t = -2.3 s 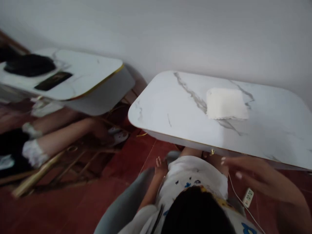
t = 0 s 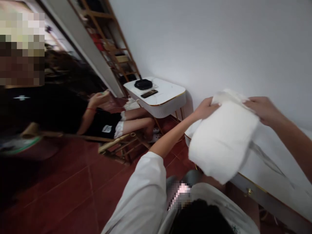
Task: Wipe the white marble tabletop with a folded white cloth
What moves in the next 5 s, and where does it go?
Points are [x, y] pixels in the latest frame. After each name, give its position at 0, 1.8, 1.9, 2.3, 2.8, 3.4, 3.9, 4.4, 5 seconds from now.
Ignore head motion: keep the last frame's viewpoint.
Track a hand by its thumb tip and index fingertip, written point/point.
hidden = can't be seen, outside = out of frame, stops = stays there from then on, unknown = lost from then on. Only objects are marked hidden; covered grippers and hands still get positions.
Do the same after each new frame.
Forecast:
white cloth: [225, 138] [229, 122] [229, 125] [226, 134] [229, 135] [223, 132] [236, 124] [229, 130] [208, 140]
left hand: [221, 106]/[221, 106] [217, 95]/[212, 93] [214, 99]/[212, 97] [202, 135]/[207, 134] [223, 132]/[225, 124] [233, 126]/[235, 126] [243, 110]/[239, 100] [224, 103]/[220, 107] [210, 128]/[214, 122]
right hand: [242, 105]/[241, 109] [261, 98]/[263, 97] [257, 103]/[257, 102] [258, 148]/[250, 147] [240, 138]/[237, 128] [237, 145]/[242, 126] [263, 126]/[258, 109] [257, 113]/[250, 113] [216, 131]/[217, 123]

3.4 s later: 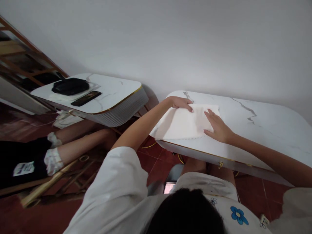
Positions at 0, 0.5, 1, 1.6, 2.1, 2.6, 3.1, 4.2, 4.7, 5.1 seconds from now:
white cloth: [188, 122] [191, 113] [191, 119] [176, 134] [166, 121] [177, 99] [184, 96] [180, 125] [187, 102] [189, 96]
left hand: [194, 114]/[197, 113] [191, 97]/[188, 87] [177, 93]/[176, 98] [174, 122]/[178, 115] [162, 118]/[165, 111] [174, 98]/[176, 93] [181, 94]/[183, 90] [178, 120]/[179, 113] [186, 99]/[187, 94] [188, 94]/[189, 90]
right hand: [201, 130]/[203, 111] [210, 109]/[207, 93] [208, 96]/[205, 98] [182, 122]/[181, 114] [164, 117]/[167, 110] [176, 96]/[176, 94] [184, 94]/[185, 90] [181, 122]/[180, 115] [188, 100]/[188, 96] [190, 94]/[190, 91]

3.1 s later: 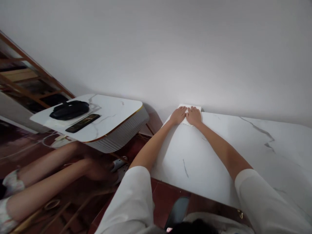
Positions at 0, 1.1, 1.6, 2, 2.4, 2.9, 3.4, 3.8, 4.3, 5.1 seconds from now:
white cloth: [188, 114] [185, 154] [192, 122] [193, 115] [193, 124] [191, 169] [211, 151] [206, 129] [208, 117] [215, 141]
left hand: [185, 113]/[186, 108] [182, 148]/[183, 138] [190, 119]/[190, 113] [192, 112]/[192, 108] [191, 121]/[192, 115] [191, 163]/[189, 148] [211, 147]/[208, 136] [204, 123]/[206, 122] [208, 114]/[208, 111] [214, 137]/[214, 129]
right hand: [187, 113]/[188, 108] [186, 150]/[184, 140] [193, 120]/[191, 115] [194, 113]/[193, 109] [194, 123]/[194, 116] [194, 166]/[191, 151] [214, 149]/[212, 138] [208, 126]/[208, 119] [211, 116]/[210, 111] [218, 140]/[218, 130]

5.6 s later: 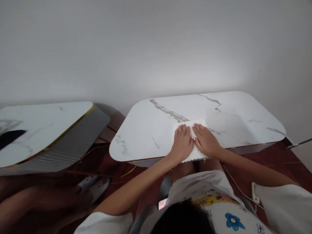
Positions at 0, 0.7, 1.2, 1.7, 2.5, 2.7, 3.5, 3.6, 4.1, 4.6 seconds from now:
white cloth: [192, 140] [187, 111] [185, 101] [192, 101] [205, 132] [209, 132] [202, 104] [202, 102] [209, 99] [217, 117]
left hand: [190, 137]/[189, 127] [185, 108]/[185, 104] [183, 98]/[183, 95] [192, 99]/[190, 95] [204, 128]/[200, 119] [210, 129]/[205, 119] [202, 100]/[199, 95] [202, 98]/[199, 94] [210, 98]/[207, 92] [217, 113]/[213, 106]
right hand: [195, 138]/[192, 127] [189, 109]/[187, 103] [186, 100]/[185, 95] [195, 100]/[193, 95] [207, 130]/[203, 120] [213, 131]/[207, 121] [204, 101]/[202, 97] [204, 99]/[201, 95] [212, 98]/[209, 94] [219, 115]/[216, 107]

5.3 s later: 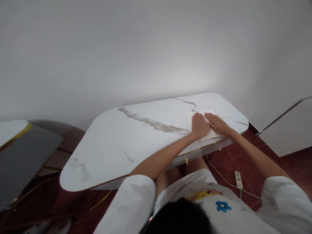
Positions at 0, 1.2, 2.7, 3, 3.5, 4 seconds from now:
white cloth: [206, 125] [193, 100] [218, 124] [213, 114] [200, 103] [205, 97]
left hand: [206, 122]/[200, 114] [193, 98]/[190, 94] [219, 121]/[213, 112] [212, 112]/[207, 104] [201, 101]/[197, 96] [208, 95]/[203, 91]
right hand: [208, 122]/[202, 116] [195, 98]/[192, 95] [220, 120]/[214, 113] [214, 112]/[209, 106] [203, 101]/[198, 97] [208, 95]/[205, 92]

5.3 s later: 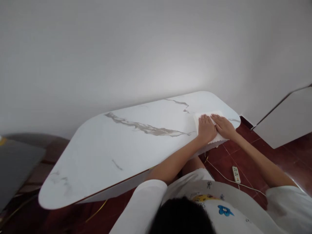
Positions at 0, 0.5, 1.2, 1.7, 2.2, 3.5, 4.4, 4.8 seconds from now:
white cloth: [213, 128] [173, 144] [76, 192] [71, 166] [93, 129] [96, 155] [118, 143] [113, 128]
left hand: [213, 125]/[207, 116] [171, 143]/[168, 132] [63, 188]/[72, 175] [64, 160]/[69, 150] [87, 125]/[92, 121] [90, 148]/[93, 138] [111, 138]/[110, 131] [106, 123]/[109, 120]
right hand: [215, 125]/[208, 116] [174, 142]/[169, 131] [69, 194]/[70, 173] [62, 163]/[66, 148] [86, 125]/[89, 118] [93, 151]/[95, 139] [116, 141]/[113, 132] [110, 124]/[109, 118]

